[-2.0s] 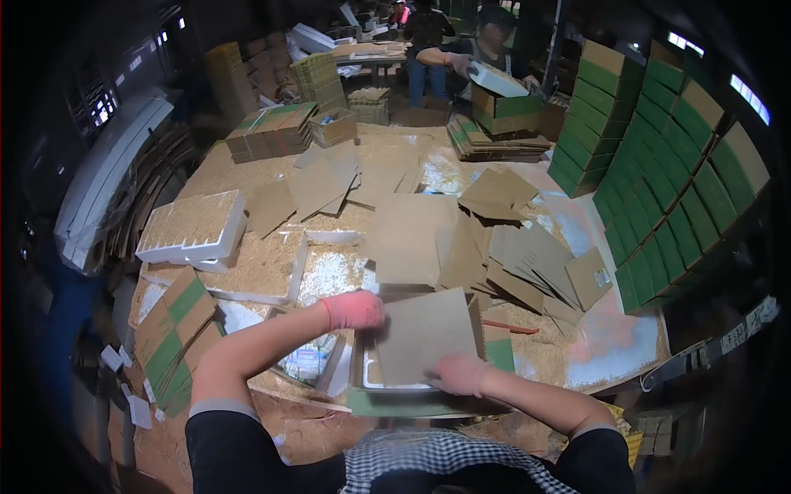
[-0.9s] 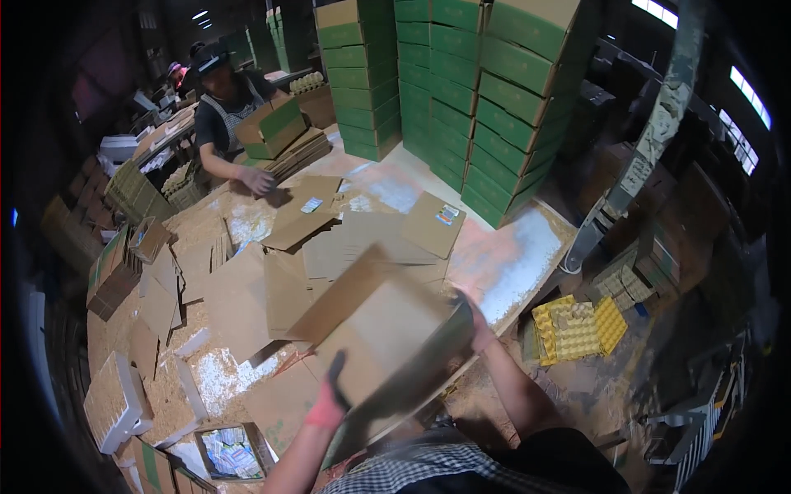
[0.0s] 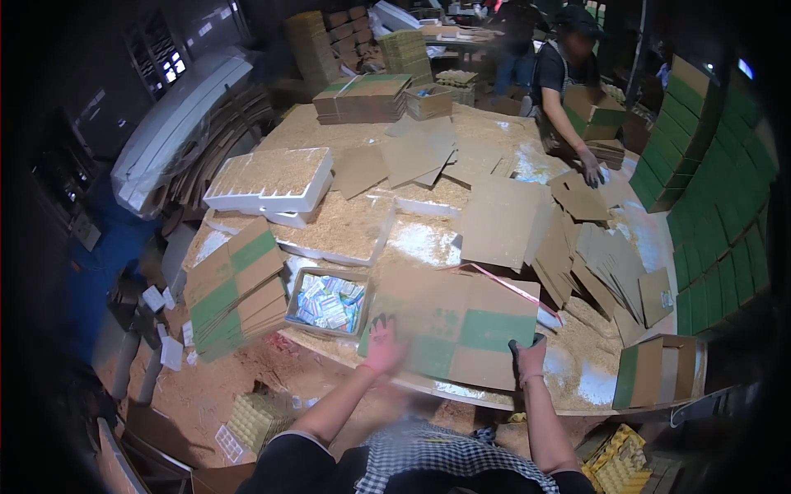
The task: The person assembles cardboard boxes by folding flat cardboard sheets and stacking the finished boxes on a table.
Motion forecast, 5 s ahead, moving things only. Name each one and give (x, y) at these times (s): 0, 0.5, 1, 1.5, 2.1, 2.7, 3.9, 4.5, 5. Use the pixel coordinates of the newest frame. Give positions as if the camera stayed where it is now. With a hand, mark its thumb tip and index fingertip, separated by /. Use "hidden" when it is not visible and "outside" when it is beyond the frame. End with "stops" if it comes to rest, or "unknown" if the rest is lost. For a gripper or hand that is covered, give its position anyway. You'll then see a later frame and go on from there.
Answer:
green and brown cardboard box: (451, 326) (461, 349) (437, 340) (390, 341) (398, 307) (420, 308) (435, 331) (431, 312) (431, 312)
white foam tray of sawdust: hidden hidden hidden hidden hidden (391, 197) (446, 316) (435, 322) (422, 336)
plain cardboard sheet: (504, 221) (504, 221) (504, 221) (504, 221) (504, 221) (504, 221) (504, 221) (485, 220) (481, 279)
small colourful packet: hidden hidden hidden hidden hidden hidden hidden (587, 332) (595, 364)
left hand: (408, 340)/(387, 315) (453, 320)/(467, 296) (390, 341)/(393, 330) (432, 338)/(442, 313) (377, 331)/(378, 315) (402, 312)/(400, 291) (398, 271)/(405, 272) (472, 247)/(467, 240) (398, 269)/(407, 268)
right hand: (514, 343)/(528, 338) (536, 317)/(544, 281) (526, 285)/(518, 267) (479, 290)/(493, 268) (434, 302)/(437, 285) (386, 229)/(393, 207) (484, 296)/(483, 282) (398, 326)/(408, 312) (592, 366)/(613, 360)

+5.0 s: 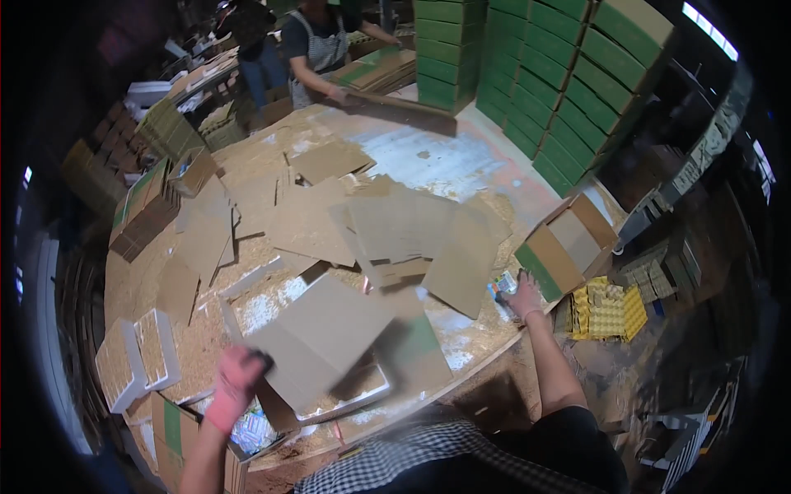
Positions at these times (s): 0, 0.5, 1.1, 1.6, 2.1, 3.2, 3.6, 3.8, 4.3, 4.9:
green and brown cardboard box: (324, 377) (324, 377) (325, 360) (534, 267) (579, 227) (538, 250) stops
green and brown cardboard box: (414, 352) (414, 352) (414, 352) (414, 352) (414, 352) (348, 322) (337, 332) (337, 361) (334, 381) (339, 354)
plain cardboard sheet: (321, 340) (323, 372) (321, 371) (465, 305) (582, 230) (558, 239) stops
small colourful packet: (503, 288) (388, 328) hidden hidden (565, 219) hidden hidden hidden hidden hidden
left hand: (260, 370)/(265, 365) (297, 383)/(295, 381) (297, 379)/(295, 366) (487, 275)/(505, 279) (547, 242)/(523, 245) (286, 365)/(252, 352) (319, 341)/(320, 318) (363, 378)/(371, 363) (316, 370)/(304, 341) (317, 396)/(288, 355)
right hand: (501, 291)/(517, 270) (394, 326)/(379, 304) (350, 356)/(369, 325) (605, 217)/(617, 206) (648, 243)/(649, 231) (442, 322)/(444, 301) (370, 318)/(356, 278) (325, 287)/(307, 246) (348, 362)/(336, 344) (405, 319)/(416, 302)

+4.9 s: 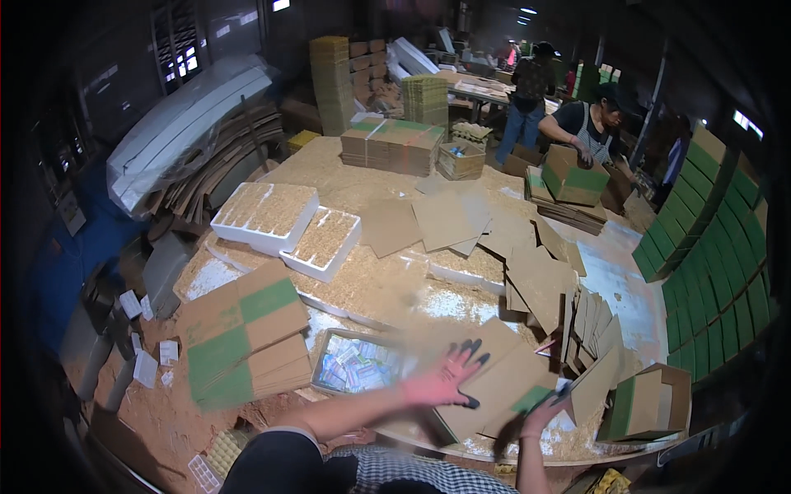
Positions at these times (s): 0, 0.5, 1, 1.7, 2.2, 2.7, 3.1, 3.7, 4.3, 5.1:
green and brown cardboard box: (492, 383) (487, 370) (484, 394) (494, 397) (472, 384) (483, 367) (475, 370) (497, 393) (483, 366) (674, 388)
white foam tray of sawdust: (371, 290) (371, 290) (375, 296) (486, 322) (491, 374) (473, 375) (473, 377) hidden hidden hidden
plain cardboard sheet: hidden hidden hidden (596, 386) (596, 386) (596, 386) (610, 372) (555, 337) (481, 372) hidden
plain cardboard sheet: hidden hidden hidden hidden hidden hidden hidden (532, 278) (426, 293) (426, 293)
left hand: (472, 398)/(481, 355) (421, 375)/(422, 359) (460, 388)/(456, 365) (447, 367)/(452, 359) (447, 332)/(449, 326) (435, 344)/(437, 334) (428, 345)/(426, 334) (491, 352)/(518, 332) (434, 365)/(430, 341) (664, 370)/(665, 375)
right hand: (557, 394)/(567, 389) (492, 413)/(474, 397) (418, 336)/(414, 317) (536, 347)/(528, 336) (540, 363)/(530, 363) (492, 379)/(502, 368) (579, 384)/(605, 387) (529, 383)/(524, 376) (530, 383)/(536, 371) (687, 415)/(690, 411)

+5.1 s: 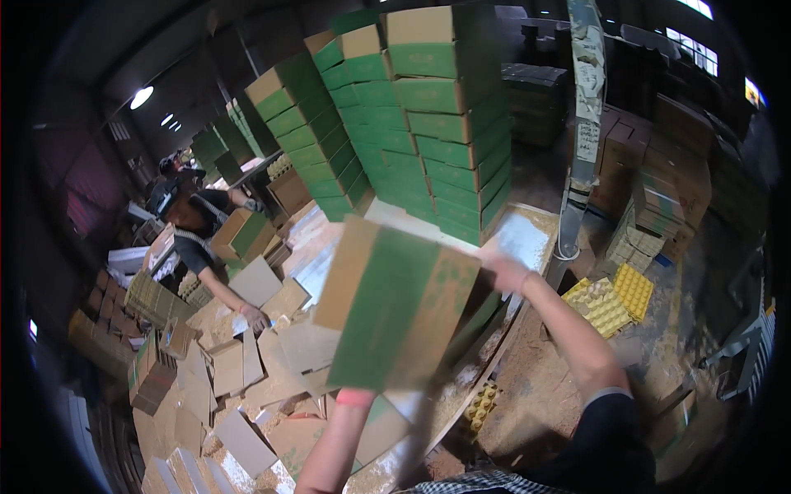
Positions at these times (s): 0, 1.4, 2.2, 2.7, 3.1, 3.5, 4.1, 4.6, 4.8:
green and brown cardboard box: (340, 438) (325, 447) (277, 464) (273, 480) (286, 487) (283, 486) (293, 466) (311, 482) (313, 483)
left hand: (341, 336)/(366, 320) (304, 477)/(297, 481) (294, 465)/(276, 442) outside (292, 472)/(283, 456) (274, 482)/(248, 450) (277, 490)/(278, 480) outside/(267, 489) outside/(271, 493)
right hand: (475, 271)/(477, 259) (379, 426)/(399, 403) (307, 438)/(296, 417) (272, 397)/(252, 389) (304, 455)/(300, 446) (288, 444)/(286, 424) outside/(295, 491) (305, 400)/(305, 388) (299, 353)/(302, 340)

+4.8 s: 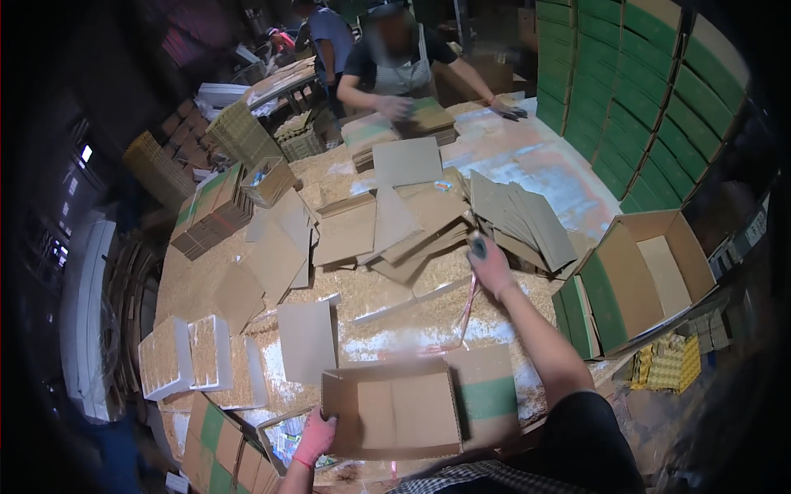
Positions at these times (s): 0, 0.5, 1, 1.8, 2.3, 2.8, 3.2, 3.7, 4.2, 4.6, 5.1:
green and brown cardboard box: (391, 410) (393, 416) (415, 394) (424, 383) (418, 405) (418, 405) (434, 392) (466, 379) (688, 254) (674, 252) (674, 252)
green and brown cardboard box: (482, 398) (482, 398) (482, 398) (482, 398) (482, 398) (482, 398) (482, 398) (482, 398) (482, 398) (458, 399) (413, 409)
white foam tray of sawdust: (451, 274) (451, 274) (471, 361) (418, 388) (421, 402) hidden hidden hidden hidden hidden hidden
plain cardboard sheet: hidden hidden (403, 287) (529, 283) (525, 248) (404, 408) (432, 404) (571, 352) (699, 252) (693, 257) (693, 257)
left hand: (336, 418)/(332, 407) (336, 419)/(334, 405) (356, 392)/(362, 382) (367, 389)/(356, 373) (447, 419)/(443, 397) (359, 407)/(343, 381) (381, 402)/(381, 388) (392, 390)/(419, 378) (649, 266)/(634, 274) (391, 380)/(372, 376) (402, 407)/(396, 380)
right hand: (469, 256)/(476, 242) (466, 268)/(484, 257) (553, 322)/(537, 313) (452, 388)/(447, 377) (510, 280)/(519, 272) (448, 428)/(447, 421) (491, 387)/(497, 372) (566, 347)/(565, 319) (675, 320)/(679, 313) (525, 395)/(541, 374) (528, 364)/(535, 343)

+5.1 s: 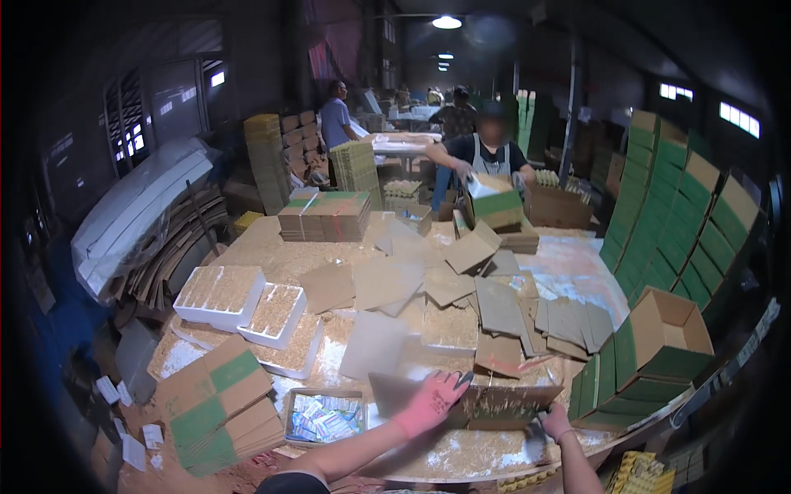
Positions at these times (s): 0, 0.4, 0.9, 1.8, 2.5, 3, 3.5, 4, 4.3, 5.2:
green and brown cardboard box: (467, 403) (470, 419) (453, 431) (421, 395) (414, 419) (412, 419) (435, 419) (430, 415) (431, 411) (425, 417)
white foam tray of sawdust: (450, 329) (450, 329) (450, 329) (450, 329) (450, 329) (454, 316) (471, 419) (426, 406) (432, 408) hidden
plain cardboard sheet: (374, 346) (374, 346) (374, 346) (374, 346) (374, 346) (374, 346) (374, 346) (374, 346) (374, 346) (428, 419)
left hand: (457, 402)/(465, 377) (468, 426)/(482, 414) (462, 426)/(460, 404) (392, 427)/(394, 406) (361, 418)/(354, 400) (363, 422)/(352, 403) (404, 383)/(408, 383) (378, 390)/(377, 383) (373, 408)/(366, 392) (412, 445)/(413, 438)
right hand: (543, 413)/(551, 400) (500, 382)/(501, 357) (492, 401)/(496, 396) (459, 420)/(467, 402) (468, 362)/(484, 351) (478, 320)/(481, 316) (531, 383)/(522, 384) (458, 384)/(454, 378) (414, 428)/(400, 406) (471, 368)/(472, 347)

